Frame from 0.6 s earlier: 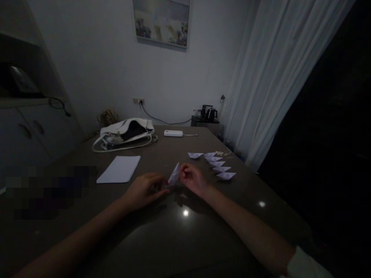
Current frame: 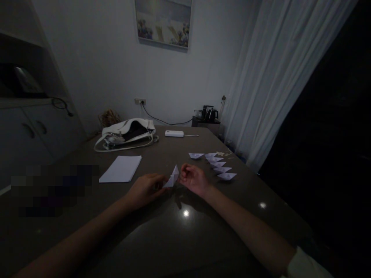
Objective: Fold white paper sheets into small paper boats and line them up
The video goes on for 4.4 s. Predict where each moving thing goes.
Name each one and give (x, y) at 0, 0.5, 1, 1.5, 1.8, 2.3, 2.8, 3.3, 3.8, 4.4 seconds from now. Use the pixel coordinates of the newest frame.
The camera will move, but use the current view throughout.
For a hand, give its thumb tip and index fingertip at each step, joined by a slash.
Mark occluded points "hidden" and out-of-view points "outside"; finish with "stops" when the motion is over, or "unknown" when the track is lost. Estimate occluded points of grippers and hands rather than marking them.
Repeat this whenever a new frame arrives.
white paper boat: (173, 178) (176, 177) (174, 175) (198, 159) (198, 157) (197, 159) stops
left hand: (168, 188)/(166, 187) (163, 184)/(168, 182) (165, 178)/(168, 177) (192, 158)/(190, 159) (193, 158)/(192, 158) (192, 159)/(193, 157) (190, 158)/(191, 155) (164, 166)/(169, 163) (118, 184)/(125, 173) (120, 178)/(126, 178)
right hand: (186, 169)/(185, 168) (174, 186)/(172, 193) (164, 211)/(165, 211) (163, 213)/(163, 210) (163, 213)/(163, 210) (164, 212)/(162, 211) (164, 213)/(163, 211) (165, 208)/(167, 209) (164, 206)/(167, 208) (167, 199)/(171, 201)

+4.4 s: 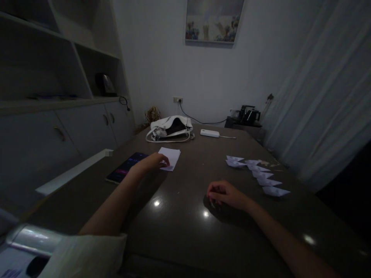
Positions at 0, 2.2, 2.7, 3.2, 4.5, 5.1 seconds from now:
white paper sheet: (169, 158) (167, 157) (168, 157) (175, 143) (202, 171) (202, 179)
left hand: (166, 166)/(169, 166) (168, 155)/(165, 153) (166, 153)/(164, 151) (171, 143)/(168, 142) (197, 170)/(191, 170) (195, 172)/(196, 171)

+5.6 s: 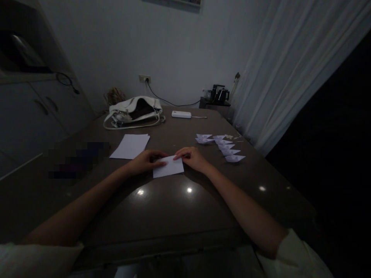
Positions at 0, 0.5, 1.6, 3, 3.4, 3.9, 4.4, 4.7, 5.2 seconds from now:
left hand: (166, 164)/(170, 158) (167, 164)/(169, 158) (167, 163)/(170, 159) (166, 165)/(169, 160) (167, 165)/(169, 160) (162, 177)/(170, 160) (161, 165)/(169, 162) (162, 165)/(169, 160) (161, 161)/(168, 158)
right hand: (182, 158)/(173, 160) (180, 159)/(174, 160) (177, 163)/(174, 158) stops

